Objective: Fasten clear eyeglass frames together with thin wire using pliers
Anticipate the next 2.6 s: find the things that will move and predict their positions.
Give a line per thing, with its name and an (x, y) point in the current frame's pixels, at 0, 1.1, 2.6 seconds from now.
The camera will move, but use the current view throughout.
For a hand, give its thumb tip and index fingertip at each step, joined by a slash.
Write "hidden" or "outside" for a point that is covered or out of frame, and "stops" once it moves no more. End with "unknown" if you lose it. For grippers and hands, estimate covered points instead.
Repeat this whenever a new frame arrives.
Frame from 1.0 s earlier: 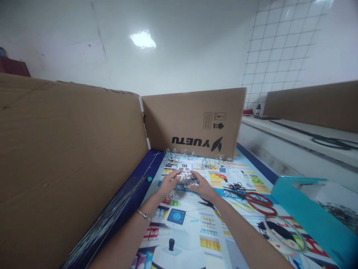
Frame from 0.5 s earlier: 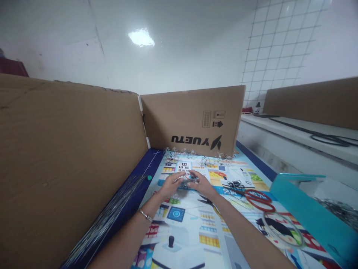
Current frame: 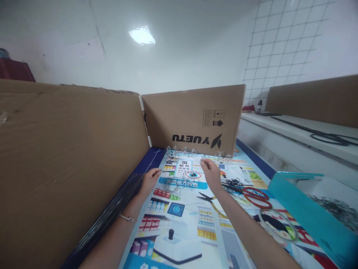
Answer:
bunch of clear eyeglass frames: (180, 176) (165, 235) (173, 235)
left hand: (160, 172)/(162, 170) (159, 207)/(160, 210) (162, 217)/(161, 222)

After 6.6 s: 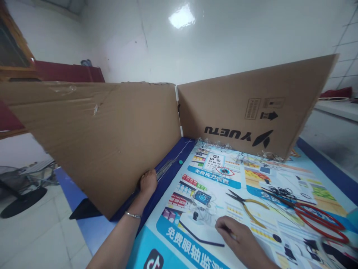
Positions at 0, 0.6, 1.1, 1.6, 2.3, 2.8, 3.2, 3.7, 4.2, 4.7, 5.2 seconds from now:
thin silver wire: hidden (162, 173) (164, 173) (206, 203) (212, 196) (216, 199) (218, 197) (227, 212) (225, 215) stops
red-handled scissors: (305, 211) (305, 211) (305, 211) (305, 211) (305, 211) (305, 211) (305, 211) (305, 211) (305, 211) (298, 207) (304, 206)
right hand: (219, 228)/(219, 233) (220, 225)/(221, 232) (218, 226)/(220, 231) (222, 226)/(223, 230) (223, 232)/(222, 234) (220, 231)/(222, 236) (226, 231)/(225, 234) (255, 217)/(248, 202) (257, 219)/(256, 206) (295, 213)/(295, 205) (296, 205)/(290, 192)

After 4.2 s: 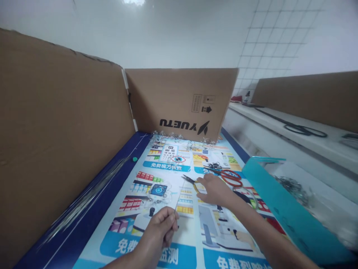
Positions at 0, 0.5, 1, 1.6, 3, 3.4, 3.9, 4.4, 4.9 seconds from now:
thin silver wire: (178, 199) (181, 200) (179, 200) (178, 200) (186, 220) (185, 220) (184, 222) (182, 221) (179, 214)
red-handled scissors: (226, 176) (223, 173) (226, 171) (199, 218) (201, 231) (197, 227) (194, 224) (195, 226) (207, 222)
left hand: (178, 213)/(177, 221) (179, 213)/(177, 221) (177, 212)/(176, 219) (176, 209)/(175, 217) (185, 225)/(184, 234) (184, 224)/(181, 232) (182, 224)/(179, 232) (182, 225)/(179, 231) (180, 214)/(178, 225)
right hand: (202, 192)/(201, 181) (222, 178)/(222, 172) (222, 173)/(219, 164) (196, 234)/(196, 224) (197, 255)/(197, 253) (199, 250)/(196, 249) (199, 247)/(194, 246) (199, 250)/(199, 249) (203, 233)/(204, 237)

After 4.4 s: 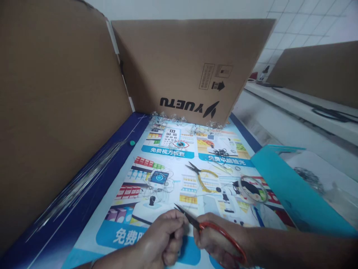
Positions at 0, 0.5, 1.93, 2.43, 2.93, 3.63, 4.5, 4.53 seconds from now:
thin silver wire: (185, 213) (182, 208) hidden hidden hidden (199, 212) (192, 192) (193, 193)
red-handled scissors: (202, 226) (216, 222) (306, 155) (318, 156) (267, 156) (229, 157) (213, 167) (213, 167)
left hand: (184, 217)/(182, 223) (183, 209)/(180, 219) unknown
right hand: (204, 248)/(204, 246) (210, 230)/(211, 232) (295, 158)/(278, 154) (308, 160)/(290, 155) (257, 160)/(248, 158) (220, 160)/(220, 162) (205, 167)/(205, 166) (204, 168)/(205, 167)

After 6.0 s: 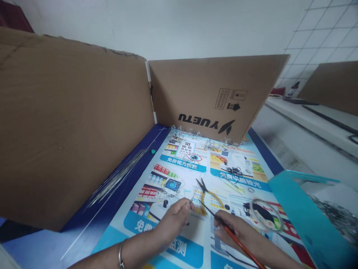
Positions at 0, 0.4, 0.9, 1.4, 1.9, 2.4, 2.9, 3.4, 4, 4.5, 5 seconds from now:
thin silver wire: (192, 200) (196, 211) (196, 213) (196, 217) (196, 216) (195, 214) (194, 211) (192, 210) (187, 199) (189, 203) (186, 199)
red-handled scissors: (225, 227) (216, 226) (215, 226) (213, 225) (211, 224) (211, 226) (221, 201) (228, 185) (229, 178) stops
left hand: (191, 202)/(193, 212) (197, 211)/(201, 219) (199, 213)/(200, 222) (200, 217)/(201, 225) (195, 214)/(198, 224) (197, 213)/(198, 222) (197, 211)/(196, 223) (192, 208)/(191, 221) (186, 200)/(185, 210) (187, 201)/(187, 210) (184, 198)/(188, 210)
right hand: (215, 230)/(217, 230) (206, 230)/(209, 231) (203, 228)/(207, 233) (207, 238)/(217, 246) (205, 236)/(212, 243) (205, 237)/(213, 243) unknown

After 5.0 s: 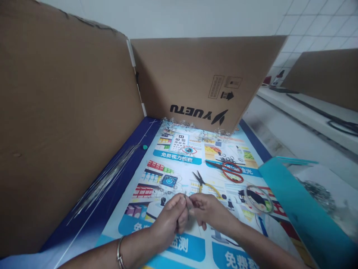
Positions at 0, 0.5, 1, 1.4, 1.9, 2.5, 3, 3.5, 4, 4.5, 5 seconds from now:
thin silver wire: (186, 196) (188, 197) (190, 201) (188, 203) (188, 205) (188, 202) (190, 205) (189, 203) (187, 201) (188, 203) (190, 202)
left hand: (184, 196)/(188, 207) (187, 198)/(190, 211) (190, 201)/(194, 209) (182, 196)/(186, 203) (185, 203)/(191, 204) (185, 201)/(189, 204) (186, 203)/(190, 210) (187, 205)/(189, 211) (187, 205)/(191, 211) (190, 206)/(192, 216) (191, 207)/(188, 219)
right hand: (191, 210)/(192, 211) (191, 214)/(194, 217) (191, 215)/(191, 216) (194, 209)/(193, 212) (192, 210)/(192, 216) (191, 207)/(190, 213) (196, 205)/(190, 197) (194, 204)/(192, 208) (194, 203)/(191, 205) (190, 206)/(187, 209) (190, 206)/(190, 210)

